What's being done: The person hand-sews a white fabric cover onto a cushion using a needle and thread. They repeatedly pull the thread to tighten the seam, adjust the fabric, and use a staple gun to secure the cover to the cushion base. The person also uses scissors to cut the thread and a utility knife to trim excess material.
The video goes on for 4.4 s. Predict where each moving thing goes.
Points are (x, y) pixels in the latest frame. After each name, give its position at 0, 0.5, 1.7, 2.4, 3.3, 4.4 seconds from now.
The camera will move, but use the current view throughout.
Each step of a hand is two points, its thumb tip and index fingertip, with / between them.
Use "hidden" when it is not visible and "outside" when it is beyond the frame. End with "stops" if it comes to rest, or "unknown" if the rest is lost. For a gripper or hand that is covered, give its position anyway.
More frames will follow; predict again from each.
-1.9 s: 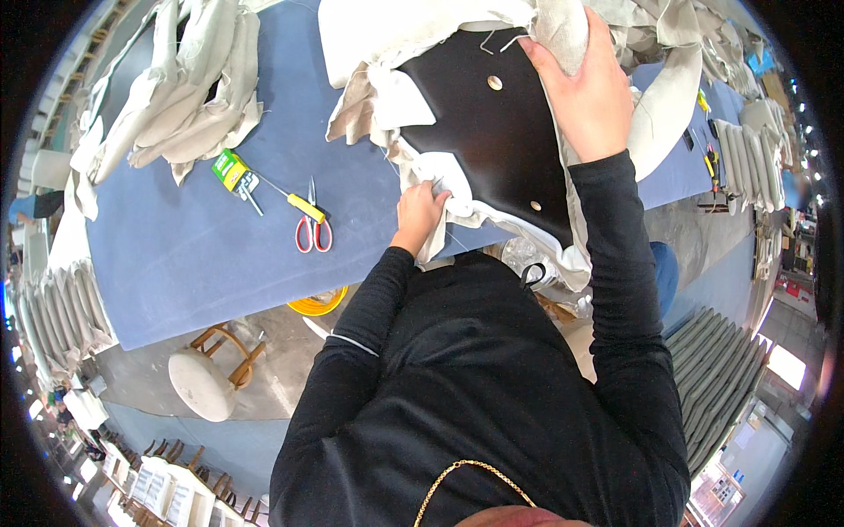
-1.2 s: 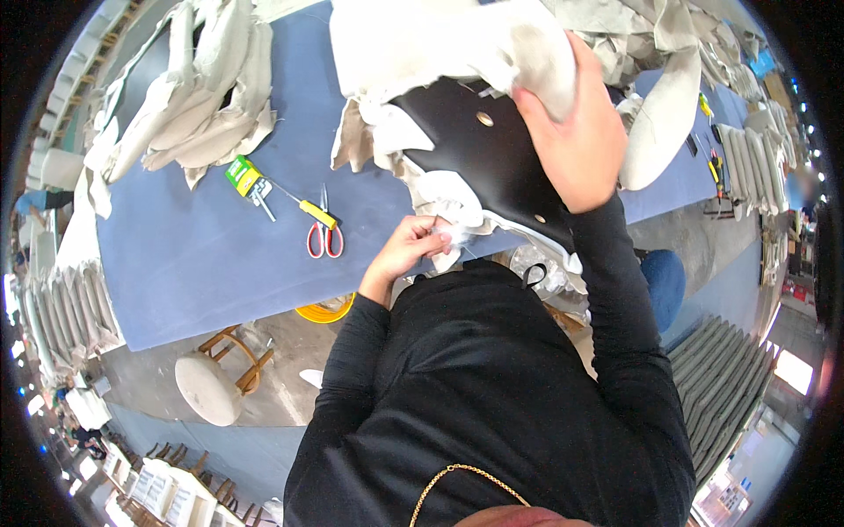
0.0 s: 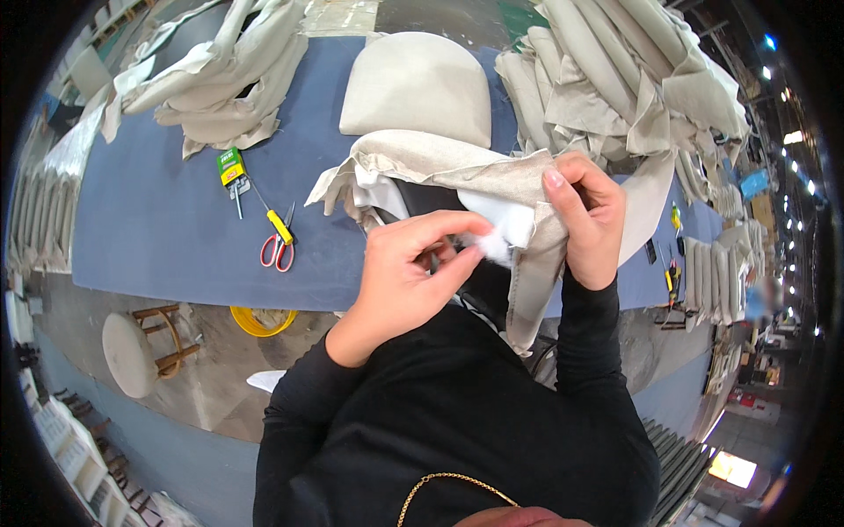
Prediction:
seat cushion with loose beige cover and black base: (448, 198) (447, 194) (455, 183) (450, 188) (455, 188) (466, 248)
thin metal stuffing needle tool: (435, 258) (484, 226) (475, 211) (479, 218) (478, 202) hidden
small tuft of white fiber stuffing: (491, 245) (513, 221) hidden hidden hidden hidden
left hand: (472, 249)/(480, 225) (483, 230)/(485, 221) (440, 239)/(462, 218) (447, 246)/(465, 221) (457, 219)/(461, 208) (402, 310)/(413, 293)
right hand: (547, 179)/(547, 191) (526, 194)/(538, 186) (539, 158)/(549, 152) (541, 187)/(551, 173) (550, 176)/(550, 170) (485, 330)/(488, 227)

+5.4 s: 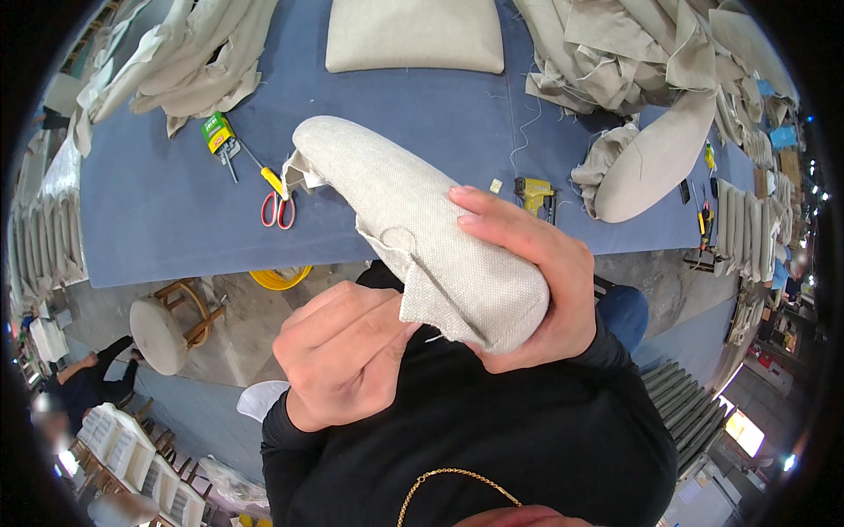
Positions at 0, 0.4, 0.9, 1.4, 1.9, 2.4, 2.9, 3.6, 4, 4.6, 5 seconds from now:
seat cushion with loose beige cover and black base: (422, 231) (432, 222) (429, 215) (426, 204) (414, 193) (433, 196) (423, 212) (372, 213) (350, 161) (287, 226) (361, 217)
thin metal stuffing needle tool: hidden (409, 300) hidden hidden hidden hidden hidden (334, 301) (271, 245) (226, 200) (203, 165)
left hand: (403, 320)/(410, 304) (386, 306)/(399, 288) (388, 313)/(400, 292) (396, 294)/(400, 282) (395, 287)/(401, 267) (385, 306)/(392, 289) (399, 305)/(405, 292) (355, 302)/(341, 299) (305, 249)/(301, 254) (239, 191)/(252, 196) (211, 150)/(217, 146)
right hand: (473, 333)/(461, 221) (489, 320)/(488, 203) (480, 325)/(475, 202) (478, 307)/(466, 189) (476, 298)/(468, 176) (479, 307)/(468, 185) (483, 311)/(474, 190) (521, 210)/(571, 82) (442, 71)/(473, 16) (412, 219)/(444, 143) (446, 298)/(537, 203)

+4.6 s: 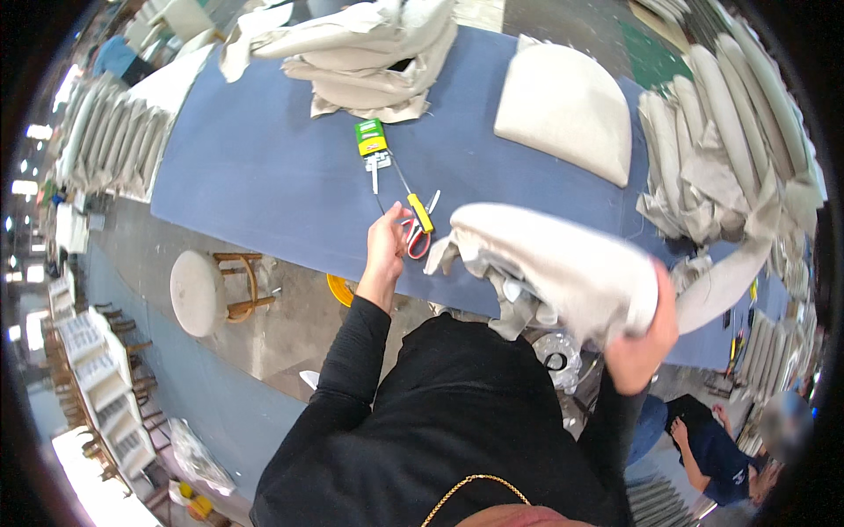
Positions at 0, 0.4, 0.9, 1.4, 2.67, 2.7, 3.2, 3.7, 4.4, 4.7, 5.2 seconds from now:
seat cushion with loose beige cover and black base: (551, 273) (585, 288) (569, 264) (553, 243) (558, 270) (560, 264) (569, 333) stops
thin metal stuffing needle tool: (380, 207) (368, 162) (300, 54) (430, 34) outside outside (453, 1) (667, 239) (638, 201) (424, 127) (628, 259)
wad of white fiber stuffing: hidden hidden hidden hidden outside outside (635, 221) (689, 250) (667, 233) (672, 239) (621, 260)
piece of white thread: hidden hidden hidden hidden hidden hidden hidden (618, 225) (583, 216) (514, 179) (347, 224)
second seat cushion with loose beige cover and black base: (336, 16) (336, 16) outside outside stops
left hand: (397, 205)/(407, 215) (384, 153)/(388, 152) (321, 29)/(322, 46) (449, 34)/(451, 43) outside outside (631, 215)/(646, 208) (684, 259)/(683, 245) (642, 226)/(632, 226) (445, 168)/(442, 168) (629, 281)/(619, 254)
right hand: (610, 298)/(650, 258) (612, 356)/(671, 308) (588, 350)/(647, 292) (567, 312)/(618, 245) (596, 335)/(653, 272) (599, 335)/(657, 274) (651, 354)/(657, 297) (679, 266)/(669, 232) (667, 237)/(654, 226) (666, 239)/(662, 226) (615, 262)/(614, 270)

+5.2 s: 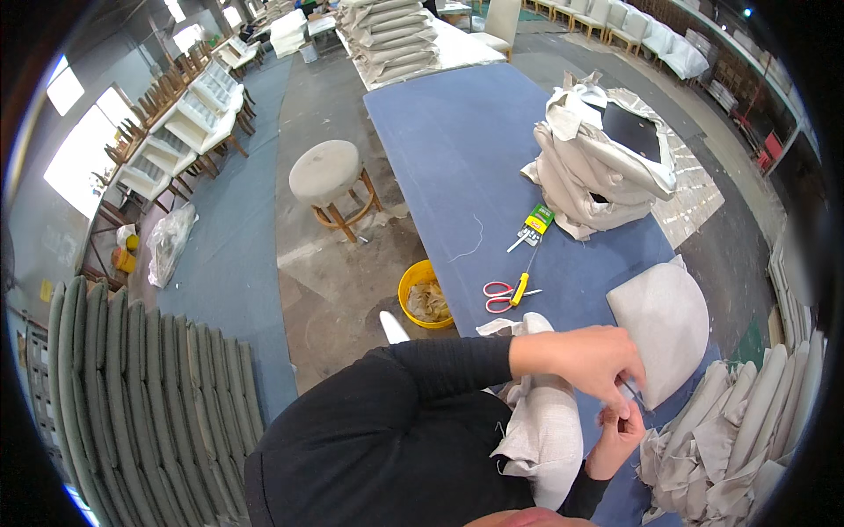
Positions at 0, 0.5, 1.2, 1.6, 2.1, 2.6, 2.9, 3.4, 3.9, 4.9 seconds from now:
seat cushion with loose beige cover and black base: (543, 415) (543, 415) (602, 416) (582, 443) (613, 422) (608, 403) (621, 393) (635, 405) (637, 407) (630, 403)
thin metal stuffing needle tool: (630, 390) (634, 400) (636, 366) (636, 346) (610, 343) (628, 402) (641, 406) (632, 427) (638, 429) (622, 430)
wad of white fiber stuffing: (622, 395) (620, 411) (655, 377) (639, 379) (611, 367) hidden hidden hidden hidden hidden
left hand: (620, 402)/(627, 385) (627, 397)/(626, 390) (649, 382)/(670, 350) (632, 380)/(643, 360) (616, 373)/(620, 359) (618, 415)/(623, 403) (632, 415)/(643, 402) (620, 425)/(620, 422) (631, 429)/(630, 424) (614, 430)/(608, 427)
right hand: (615, 401)/(609, 408) (619, 411)/(612, 415) (627, 478)/(649, 449) (574, 478)/(626, 440) (619, 470)/(643, 455) (672, 423)/(672, 428) (657, 411)/(669, 408) (673, 428)/(678, 432) (665, 439)/(670, 438) (664, 447)/(671, 442)

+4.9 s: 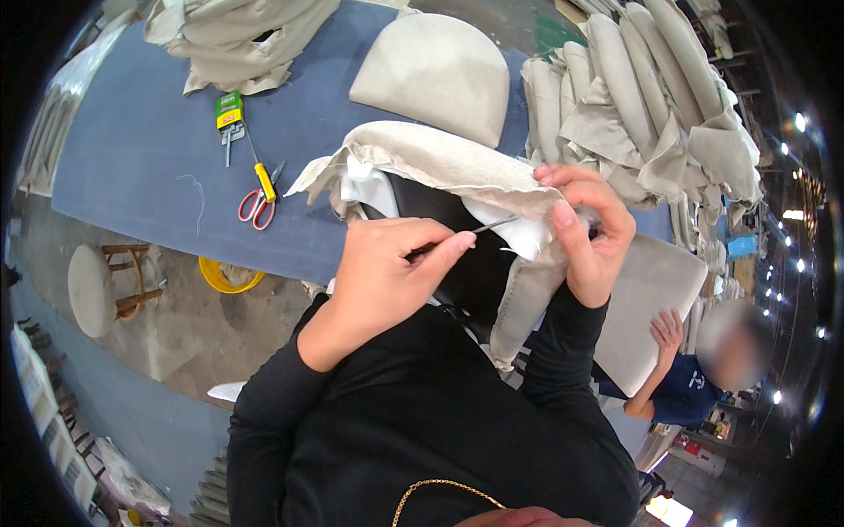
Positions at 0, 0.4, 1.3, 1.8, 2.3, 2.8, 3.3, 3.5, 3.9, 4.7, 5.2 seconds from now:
seat cushion with loose beige cover and black base: (448, 204) (453, 234) (432, 279) (431, 282) (443, 276) (439, 284) (433, 283) (434, 283) (432, 290) (488, 315) (488, 315)
thin metal stuffing needle tool: (475, 232) (463, 278) hidden hidden hidden hidden hidden hidden hidden (410, 199) (545, 265)
wad of white fiber stuffing: hidden (586, 274) (563, 333) (564, 341) (569, 330) (567, 345) (561, 337) (563, 332) (563, 342) (568, 267) (562, 291)
left hand: (465, 241)/(454, 243) (451, 282)/(442, 282) (446, 338)/(431, 331) (445, 346)/(445, 339) (446, 339)/(444, 334) (457, 349)/(464, 341) (445, 353)/(449, 345) (443, 354)/(450, 343) (435, 354)/(438, 345) (418, 221)/(383, 203) (537, 290)/(561, 271)
right hand: (550, 214)/(554, 200) (526, 342)/(551, 253) (506, 379)/(532, 310) (491, 382)/(537, 311) (498, 371)/(555, 300) (497, 383)/(560, 310) (475, 368)/(544, 306) (491, 380)/(552, 304) (487, 381)/(552, 316) (554, 270)/(549, 256) (578, 287)/(598, 248)

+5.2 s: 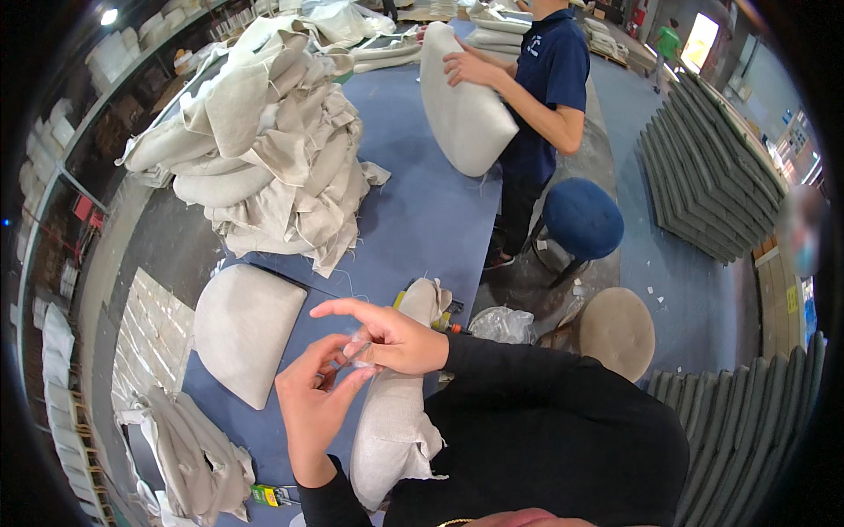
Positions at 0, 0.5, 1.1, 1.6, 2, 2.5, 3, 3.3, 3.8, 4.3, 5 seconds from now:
seat cushion with loose beige cover and black base: (396, 402) (396, 402) (339, 433) (314, 417) (305, 418) (297, 432) (300, 439) (294, 428) (293, 431) (301, 420) (360, 437)
thin metal stuffing needle tool: (336, 366) (325, 355) (310, 341) (338, 341) (364, 401) (292, 408) (311, 454) (310, 454) (328, 452) (315, 456) hidden
wad of white fiber stuffing: (359, 350) (329, 368) (279, 356) (287, 356) (293, 418) (277, 440) (293, 460) (299, 459) hidden hidden hidden
left hand: (361, 370)/(344, 345) (334, 371)/(326, 361) (309, 413)/(291, 395) (275, 437)/(267, 422) (235, 407)/(250, 424) (264, 442)/(258, 441) (265, 461)/(262, 459) (272, 465)/(267, 460) (267, 466)/(262, 462) (280, 470)/(275, 464) (395, 496)/(311, 440)
right hand: (344, 351)/(317, 315) (347, 397)/(330, 391) (280, 366)/(274, 361) (294, 364)/(287, 353) (316, 421)/(297, 412) (296, 421)/(277, 411) (332, 456)/(320, 452) (320, 457)/(313, 453) (343, 450)/(352, 446) (329, 455)/(339, 451) (412, 446)/(393, 443)

